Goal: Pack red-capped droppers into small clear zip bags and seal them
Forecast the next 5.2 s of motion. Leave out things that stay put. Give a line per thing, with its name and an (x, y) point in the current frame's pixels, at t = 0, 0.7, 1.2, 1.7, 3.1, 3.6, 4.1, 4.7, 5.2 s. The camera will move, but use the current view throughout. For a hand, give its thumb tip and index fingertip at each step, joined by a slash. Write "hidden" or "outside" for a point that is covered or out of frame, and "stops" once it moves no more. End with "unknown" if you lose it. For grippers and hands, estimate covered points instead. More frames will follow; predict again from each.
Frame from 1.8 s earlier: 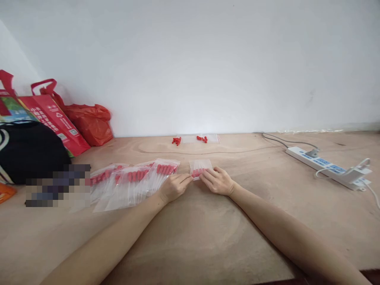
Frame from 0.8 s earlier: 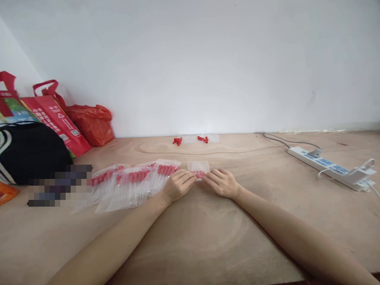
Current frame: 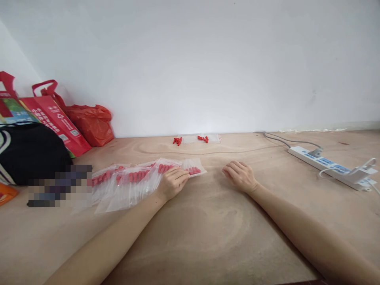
clear zip bag of red-capped droppers: (192, 168) (221, 160) (220, 163) stops
clear zip bag of red-capped droppers: (159, 175) (159, 178) (158, 176) (197, 152) (196, 172) stops
left hand: (191, 177)/(193, 179) (169, 163)/(162, 155) (170, 162)/(165, 158) (197, 151)/(191, 150) (198, 182)/(200, 182) stops
right hand: (221, 172)/(221, 173) (228, 165)/(226, 167) (228, 167)/(228, 168) (214, 169)/(215, 162) (209, 181)/(210, 183) (206, 181)/(204, 182) (208, 177)/(206, 179) (206, 178)/(203, 179) (206, 178)/(203, 179)

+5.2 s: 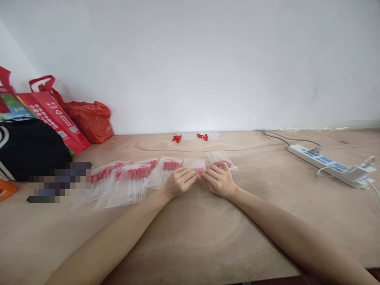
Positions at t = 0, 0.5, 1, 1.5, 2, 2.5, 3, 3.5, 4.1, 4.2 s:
clear zip bag of red-capped droppers: (195, 168) (198, 165) (207, 159) (228, 159) stops
clear zip bag of red-capped droppers: (166, 171) (166, 171) (169, 171) (169, 173) (188, 182) (184, 176) (188, 173) (196, 169) stops
left hand: (196, 178)/(200, 178) (185, 173)/(188, 174) (177, 172)/(179, 168) (173, 175)/(176, 169) (187, 165)/(183, 162) (197, 166)/(201, 164) (192, 187)/(203, 180) (187, 185)/(191, 181) (185, 180)/(190, 179) (185, 180)/(190, 179)
right hand: (205, 176)/(202, 177) (212, 172)/(209, 174) (224, 164)/(222, 166) (243, 161)/(242, 166) (206, 168)/(207, 168) (202, 180)/(206, 186) (208, 178)/(203, 175) (207, 179)/(207, 180) (203, 179)/(202, 180) (202, 179)/(202, 181)

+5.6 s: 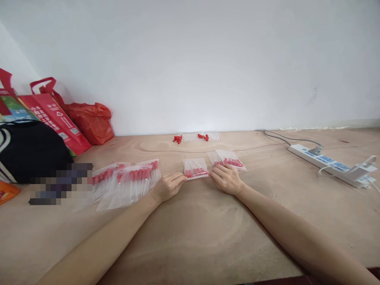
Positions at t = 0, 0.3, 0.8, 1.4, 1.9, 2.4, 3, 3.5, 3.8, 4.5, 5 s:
clear zip bag of red-capped droppers: (195, 168) (195, 167) (199, 159) (205, 156) stops
clear zip bag of red-capped droppers: (132, 186) (132, 186) (132, 186) (131, 190) (142, 190) (193, 198) (192, 182) (193, 175) (194, 173) (198, 170) (197, 171)
left hand: (185, 180)/(187, 182) (192, 177)/(196, 174) (194, 171)/(195, 163) (142, 167)/(134, 171) (153, 163)/(152, 166) (207, 184)/(210, 186) (181, 190)/(191, 183) (196, 185)/(201, 186) (192, 185)/(195, 187) (190, 182)/(192, 183) (192, 184)/(193, 184)
right hand: (211, 174)/(212, 178) (208, 175)/(214, 178) (219, 184)/(225, 186) (217, 184)/(222, 187) (216, 185)/(221, 187) (214, 192)/(211, 193) (201, 192)/(203, 194) (209, 182)/(208, 182) (210, 180)/(210, 181) (212, 179)/(211, 182) (206, 183)/(205, 184)

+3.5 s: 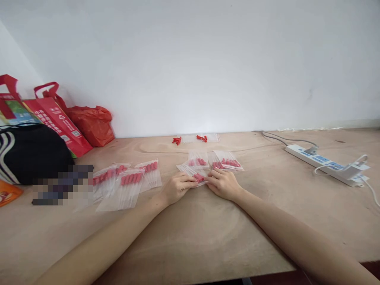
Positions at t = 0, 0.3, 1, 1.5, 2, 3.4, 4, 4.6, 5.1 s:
left hand: (194, 185)/(199, 186) (190, 185)/(193, 186) (188, 181)/(190, 183) (191, 184)/(191, 184) (195, 188)/(193, 188) (195, 190)/(193, 189) (195, 189)/(193, 189) (195, 188)/(194, 188) (187, 185)/(191, 184)
right hand: (207, 182)/(206, 182) (208, 180)/(209, 181) (210, 179)/(209, 181) (204, 182)/(203, 184) (199, 188)/(200, 189) (196, 187)/(197, 187) (196, 188)/(197, 187) (198, 186)/(198, 187) (203, 183)/(201, 181)

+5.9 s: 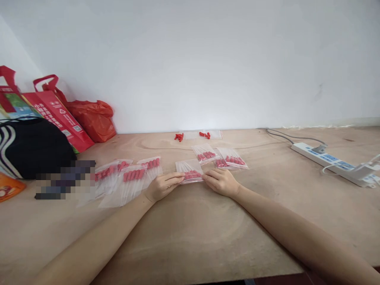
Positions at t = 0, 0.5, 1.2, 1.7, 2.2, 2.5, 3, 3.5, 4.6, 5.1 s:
clear zip bag of red-capped droppers: (189, 172) (188, 171) (186, 171) (186, 171) (184, 173) (185, 172) (182, 175) (208, 154) stops
clear zip bag of red-capped droppers: (127, 186) (127, 186) (127, 186) (127, 186) (127, 186) (127, 186) (127, 186) (127, 186) (127, 186) (133, 169)
left hand: (180, 182)/(185, 181) (174, 181)/(180, 182) (191, 183)/(195, 182) (190, 183)/(192, 184) (175, 183)/(178, 185) (176, 186)/(168, 190) (181, 175)/(175, 168) (205, 156)/(200, 147) (139, 163)/(135, 166) (129, 145)/(124, 154)
right hand: (206, 178)/(202, 178) (205, 179)/(201, 179) (198, 182)/(197, 181) (199, 181)/(197, 182) (201, 179)/(197, 181) (202, 179)/(198, 182) (200, 179)/(198, 181) (219, 187)/(215, 185) (215, 188)/(213, 189) (217, 186)/(213, 187)

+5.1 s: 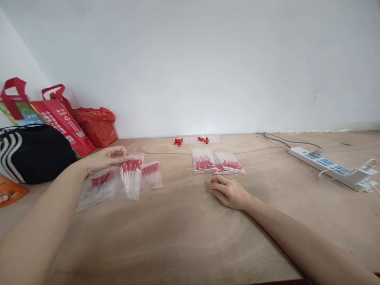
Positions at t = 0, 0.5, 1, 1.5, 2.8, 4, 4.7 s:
clear zip bag of red-capped droppers: (132, 174) (179, 162) (182, 175) stops
left hand: (129, 151)/(124, 159) (182, 163)/(179, 168) (182, 187)/(184, 179) (181, 189)/(189, 179) (186, 184)/(184, 182) (172, 189)/(173, 190) (187, 187)/(190, 188)
right hand: (214, 191)/(210, 192) (215, 191)/(211, 191) (198, 187)/(193, 177) (196, 187)/(193, 178) (196, 189)/(191, 186) (199, 182)/(196, 184) (194, 183)/(196, 186)

